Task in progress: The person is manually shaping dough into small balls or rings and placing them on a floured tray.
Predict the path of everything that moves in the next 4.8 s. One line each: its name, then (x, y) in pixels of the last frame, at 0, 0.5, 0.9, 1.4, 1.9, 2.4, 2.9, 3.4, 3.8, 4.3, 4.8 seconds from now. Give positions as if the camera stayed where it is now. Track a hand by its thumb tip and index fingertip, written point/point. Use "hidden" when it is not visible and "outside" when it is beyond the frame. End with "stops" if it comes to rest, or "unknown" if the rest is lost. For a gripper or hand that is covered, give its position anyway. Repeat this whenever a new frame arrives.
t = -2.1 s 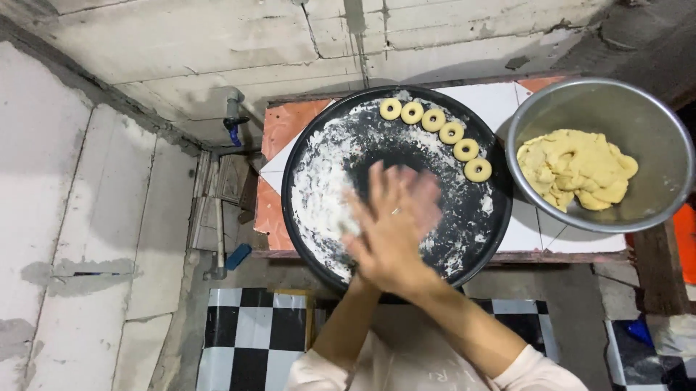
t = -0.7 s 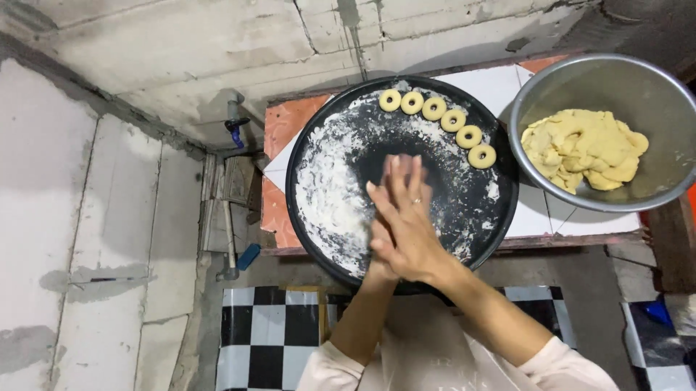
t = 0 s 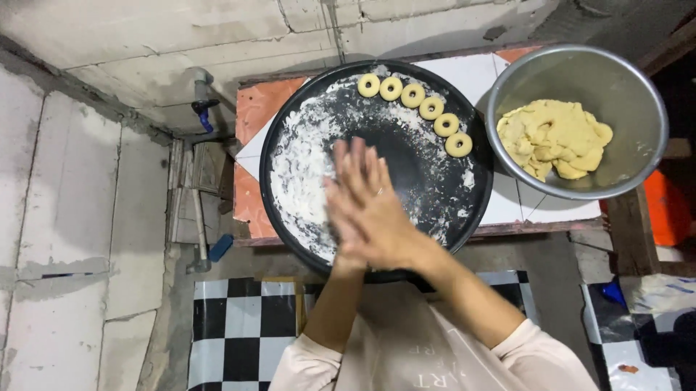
small piece of yellow dough: hidden hidden hidden (368, 222) (363, 223) (357, 224) (351, 225) (349, 221) (347, 218) (346, 213) (351, 214)
left hand: (341, 201)/(353, 152) (306, 199)/(356, 154) (380, 187)/(410, 169) (327, 192)/(333, 136) (307, 201)/(350, 153) (291, 204)/(354, 144) (302, 188)/(317, 137) (288, 205)/(327, 142) (326, 238)/(315, 180) (331, 215)/(352, 165) (311, 241)/(298, 167)
right hand: (332, 247)/(317, 180) (327, 220)/(325, 159) (355, 193)/(363, 126) (341, 221)/(352, 159) (318, 258)/(307, 202) (353, 192)/(373, 131) (329, 238)/(341, 166) (322, 234)/(327, 160) (331, 219)/(329, 156) (317, 219)/(312, 159) (342, 188)/(343, 125)

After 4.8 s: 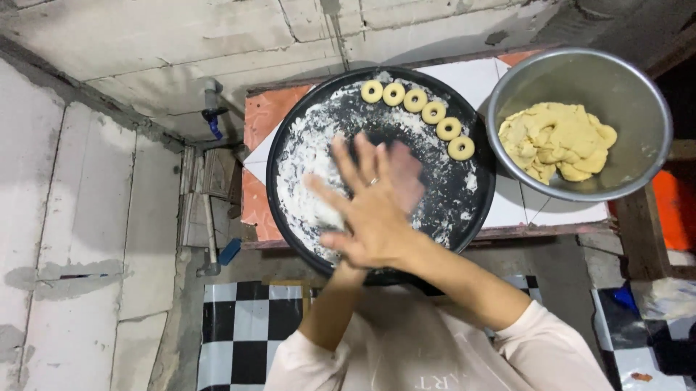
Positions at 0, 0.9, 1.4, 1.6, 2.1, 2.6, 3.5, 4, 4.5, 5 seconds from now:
small piece of yellow dough: (353, 218) (362, 219) (365, 208) (367, 203) (358, 216) (373, 228) (364, 212) (360, 208) (362, 209) (351, 195)
left hand: (313, 245)/(300, 174) (285, 206)/(333, 144) (324, 195)/(351, 155) (345, 204)/(331, 151) (326, 172)/(362, 154) (341, 183)/(380, 157) (320, 179)/(351, 145) (324, 178)/(354, 154) (314, 174)/(355, 140) (296, 165)/(338, 123)
right hand: (342, 193)/(341, 134) (336, 233)/(339, 164) (319, 249)/(310, 186) (335, 204)/(341, 133) (338, 222)/(354, 138) (365, 168)/(371, 133) (368, 185)/(365, 149) (352, 236)/(352, 203) (364, 151)/(367, 115) (353, 202)/(354, 173)

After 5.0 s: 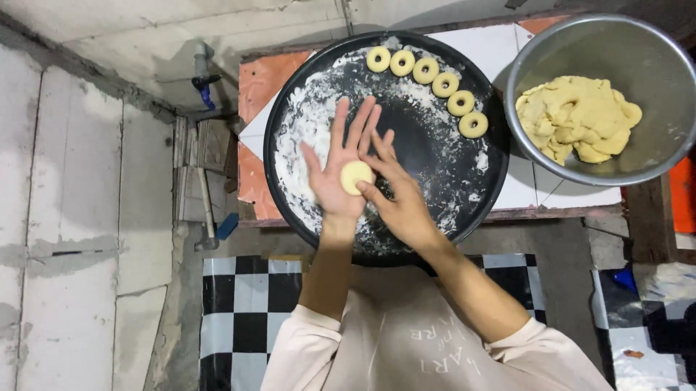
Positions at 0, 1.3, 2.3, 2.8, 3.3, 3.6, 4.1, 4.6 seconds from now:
small piece of yellow dough: (357, 178) (372, 173) (371, 177) (382, 168) (265, 228) (270, 230) (279, 221) (357, 196)
left hand: (297, 145)/(344, 97) (392, 182)/(384, 155) (398, 175)/(385, 157) (404, 200)/(378, 157) (244, 219)/(241, 203) (239, 223)/(247, 204) (250, 212)/(260, 191) (337, 173)/(359, 155)
right hand: (359, 186)/(360, 154) (368, 167)/(382, 131) (366, 180)/(373, 141) (384, 164)/(386, 146) (337, 179)/(335, 175) (307, 205)/(305, 185) (310, 188)/(314, 189) (358, 196)/(361, 190)

